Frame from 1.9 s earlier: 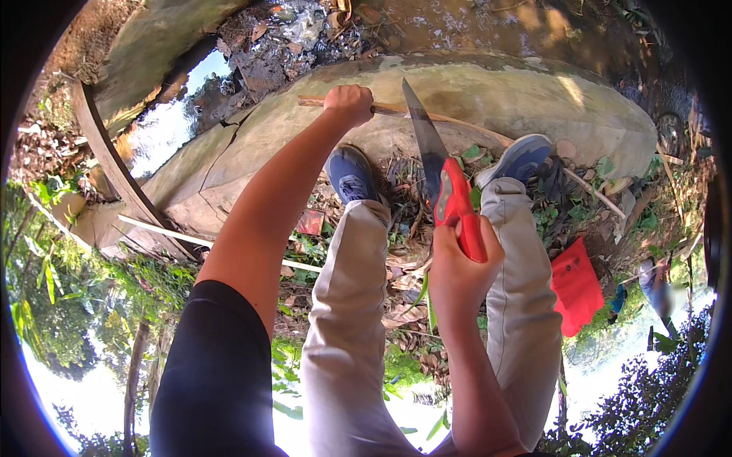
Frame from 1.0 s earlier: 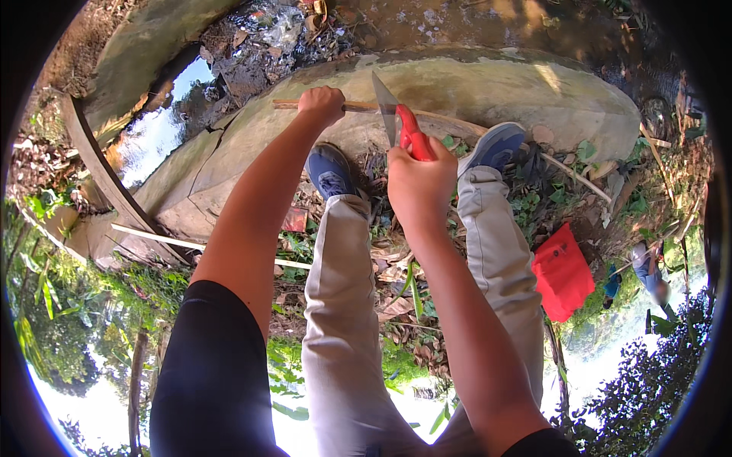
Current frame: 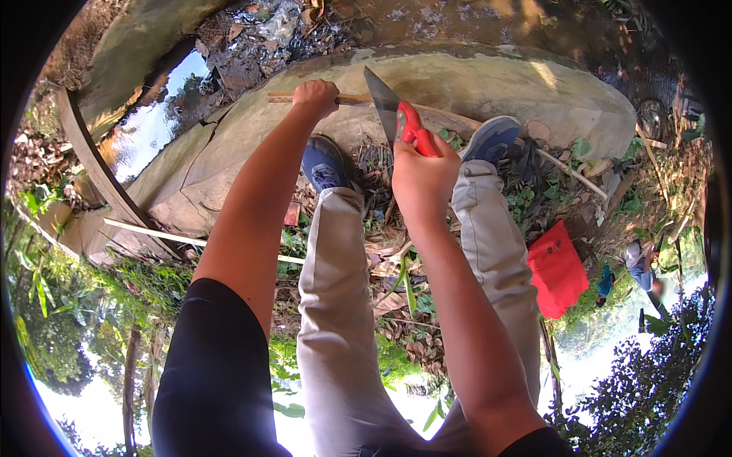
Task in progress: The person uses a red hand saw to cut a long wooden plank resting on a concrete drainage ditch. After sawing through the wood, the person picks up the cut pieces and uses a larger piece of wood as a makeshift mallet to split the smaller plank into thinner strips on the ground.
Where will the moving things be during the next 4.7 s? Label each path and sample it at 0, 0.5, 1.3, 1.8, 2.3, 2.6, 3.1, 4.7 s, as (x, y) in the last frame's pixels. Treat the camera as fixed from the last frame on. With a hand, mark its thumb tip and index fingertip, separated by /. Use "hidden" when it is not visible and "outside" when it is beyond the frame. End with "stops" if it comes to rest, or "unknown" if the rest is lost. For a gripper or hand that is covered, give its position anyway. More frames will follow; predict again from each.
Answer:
red-handled hand saw: (397, 114) (416, 157) (405, 139) (412, 151) (401, 139) (411, 163) (399, 125) (479, 147)
short wooden stick: (312, 98) (312, 100) (310, 101) (310, 103) (309, 103) (309, 102) (309, 102) (266, 169)
left hand: (331, 101)/(328, 99) (334, 105)/(329, 101) (332, 108)/(326, 103) (332, 106)/(327, 102) (330, 110)/(326, 106) (331, 111)/(326, 107) (332, 107)/(327, 103) (287, 175)/(287, 195)
right hand: (405, 154)/(409, 164) (414, 188)/(421, 196) (414, 167)/(419, 176) (420, 190)/(426, 202) (404, 176)/(412, 186) (408, 192)/(418, 202) (402, 170)/(409, 175) (503, 233)/(514, 244)

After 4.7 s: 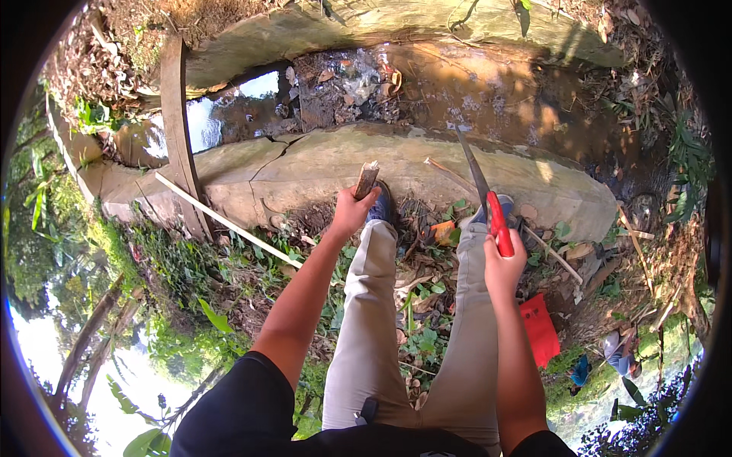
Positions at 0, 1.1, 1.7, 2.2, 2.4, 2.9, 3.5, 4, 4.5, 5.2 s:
red-handled hand saw: (485, 194) (517, 278) (539, 191) (478, 156) (467, 170) (437, 182) (170, 268) (166, 259) (199, 222) (190, 221)
short wooden stick: (365, 183) (267, 270) (313, 376) (351, 383) (345, 385) (358, 387) (308, 372) (310, 373) (256, 316) (221, 325)
left hand: (378, 190)/(370, 204) (270, 285)/(268, 273) (325, 386)/(319, 377) (364, 390)/(359, 384) (359, 392)/(355, 386) (367, 391)/(363, 386) (315, 376)/(314, 370) (310, 373)/(313, 371) (253, 317)/(258, 318) (223, 329)/(225, 327)
right hand: (491, 237)/(496, 242) (523, 293)/(533, 291) (557, 198)/(559, 194) (497, 173)/(501, 169) (486, 186)/(493, 183) (445, 191)/(454, 179) (177, 299)/(167, 290) (178, 269)/(173, 272) (212, 230)/(209, 230) (203, 180)/(201, 173)

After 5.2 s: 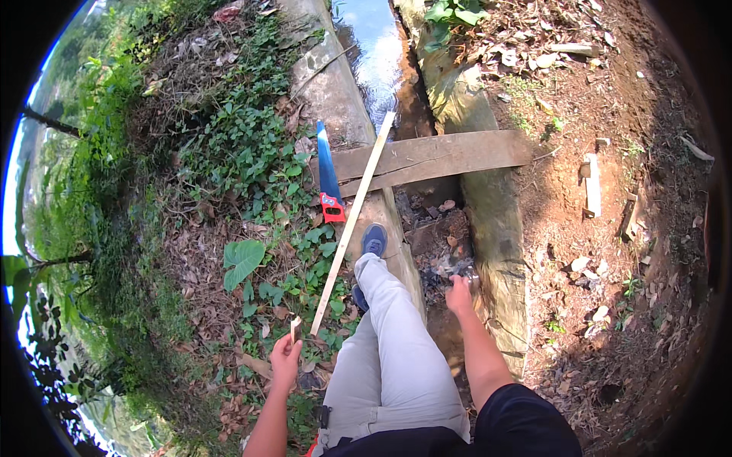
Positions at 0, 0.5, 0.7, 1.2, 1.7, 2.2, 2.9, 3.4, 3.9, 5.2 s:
short wooden stick: (294, 331) (279, 194) (302, 163) (381, 86) (429, 10) (456, 39) (494, 117) (491, 104) (496, 96) (512, 71)
thick wooden plank piece: (574, 49) (574, 49) (574, 49) (574, 49) (574, 49) (574, 49) (578, 53) (578, 58) (591, 63) (562, 227)
left hand: (301, 343)/(295, 336) (277, 217)/(274, 203) (297, 186)/(293, 170) (377, 99)/(374, 90) (422, 14)/(416, 11) (460, 44)/(453, 42) (501, 122)/(493, 119) (498, 109)/(490, 107) (503, 101)/(495, 99) (513, 72)/(507, 70)
right hand: (449, 291)/(450, 278) (499, 352)/(498, 342) (481, 348)/(483, 337) (471, 330)/(472, 320) (593, 232)/(591, 223) (591, 132)/(586, 133) (565, 51)/(563, 55) (566, 59)/(568, 65) (587, 75)/(587, 79) (545, 239)/(541, 246)

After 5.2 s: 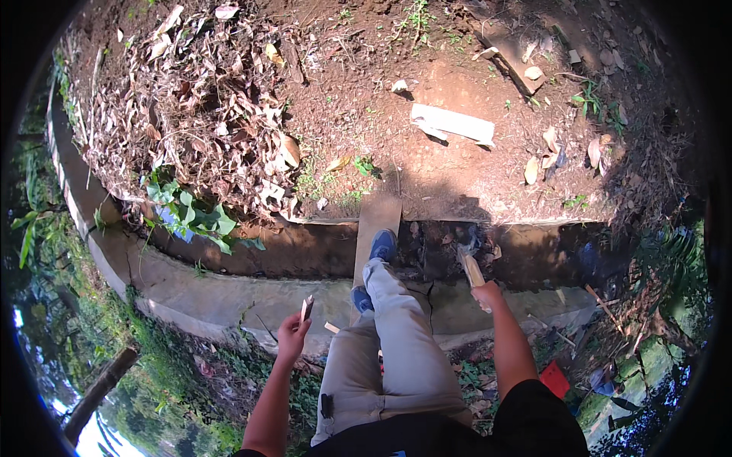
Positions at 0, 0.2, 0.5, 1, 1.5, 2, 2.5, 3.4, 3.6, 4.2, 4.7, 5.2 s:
short wooden stick: (307, 311) (321, 271) (343, 205) (413, 157) (454, 135) (458, 134) (462, 125) (465, 125) (467, 120) (468, 128) stops
thick wooden plank piece: (474, 274) (465, 283) (455, 283) (456, 264) (457, 262) (472, 262) (502, 202) (493, 181) (490, 185) (480, 178) (489, 171) (495, 165)
left hand: (310, 322)/(306, 315) (322, 282)/(319, 274) (346, 214)/(343, 209) (416, 158)/(402, 160) (459, 142)/(451, 134) (458, 136)/(459, 125) (461, 131)/(458, 122) (464, 132)/(466, 126) (463, 130)/(466, 125) (465, 134)/(464, 129) stops
right hand: (474, 292)/(477, 296) (463, 303)/(466, 310) (448, 309)/(449, 317) (440, 299)/(441, 307) (430, 296)/(429, 301) (445, 293)/(445, 294) (478, 232)/(481, 227) (467, 211)/(473, 209) (465, 214)/(470, 211) (462, 210)/(469, 211) (477, 207)/(488, 207) (482, 202)/(496, 201)

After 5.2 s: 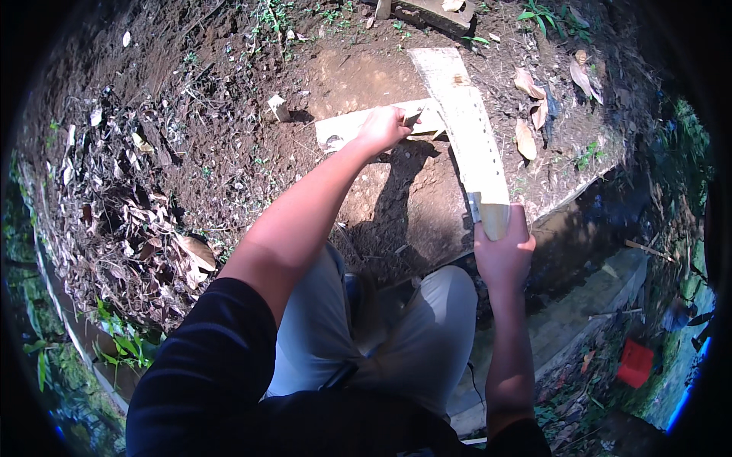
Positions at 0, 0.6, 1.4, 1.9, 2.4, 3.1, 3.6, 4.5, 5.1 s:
thick wooden plank piece: (469, 139) (485, 103) (460, 134) (443, 149) (439, 147) (446, 142) (460, 136) (530, 83) (520, 100)
right hand: (479, 223)/(502, 210) (485, 196)/(504, 191) (470, 216)/(472, 209) (460, 213)/(457, 223) (445, 214)/(459, 196) (457, 212)/(472, 207) (464, 209)/(482, 196) (480, 167)/(500, 160) (476, 179)/(493, 168)

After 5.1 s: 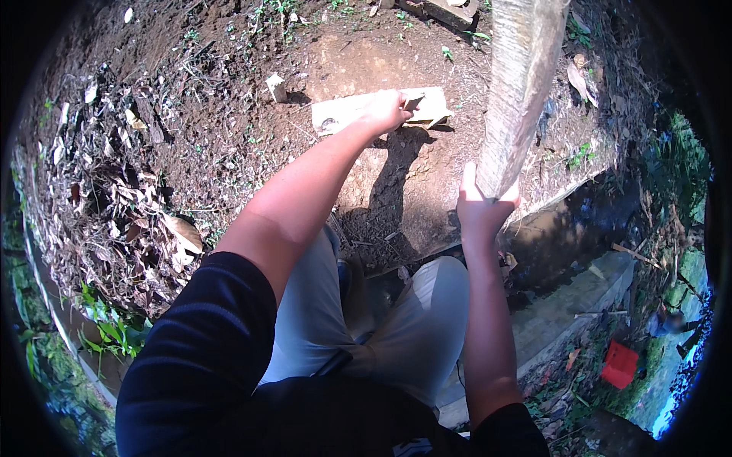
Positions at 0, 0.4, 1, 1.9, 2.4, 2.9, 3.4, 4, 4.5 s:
thick wooden plank piece: (518, 91) (513, 83) (543, 90) (477, 76) (454, 88) (472, 79) (448, 86) (511, 50) (451, 89)
left hand: (410, 116)/(412, 110) (410, 117)/(414, 110) (410, 116)/(404, 110) (410, 118)/(403, 111) (407, 117)/(400, 111) (415, 124)/(409, 121) (347, 83)/(348, 52) (307, 54)/(305, 31) (313, 58)/(318, 34)
right hand: (471, 165)/(488, 155) (475, 156)/(495, 149) (475, 156)/(494, 150) (467, 155)/(483, 154) (453, 167)/(468, 163) (468, 162)/(484, 161) (454, 160)/(472, 155) (482, 130)/(505, 124) (449, 165)/(469, 165)

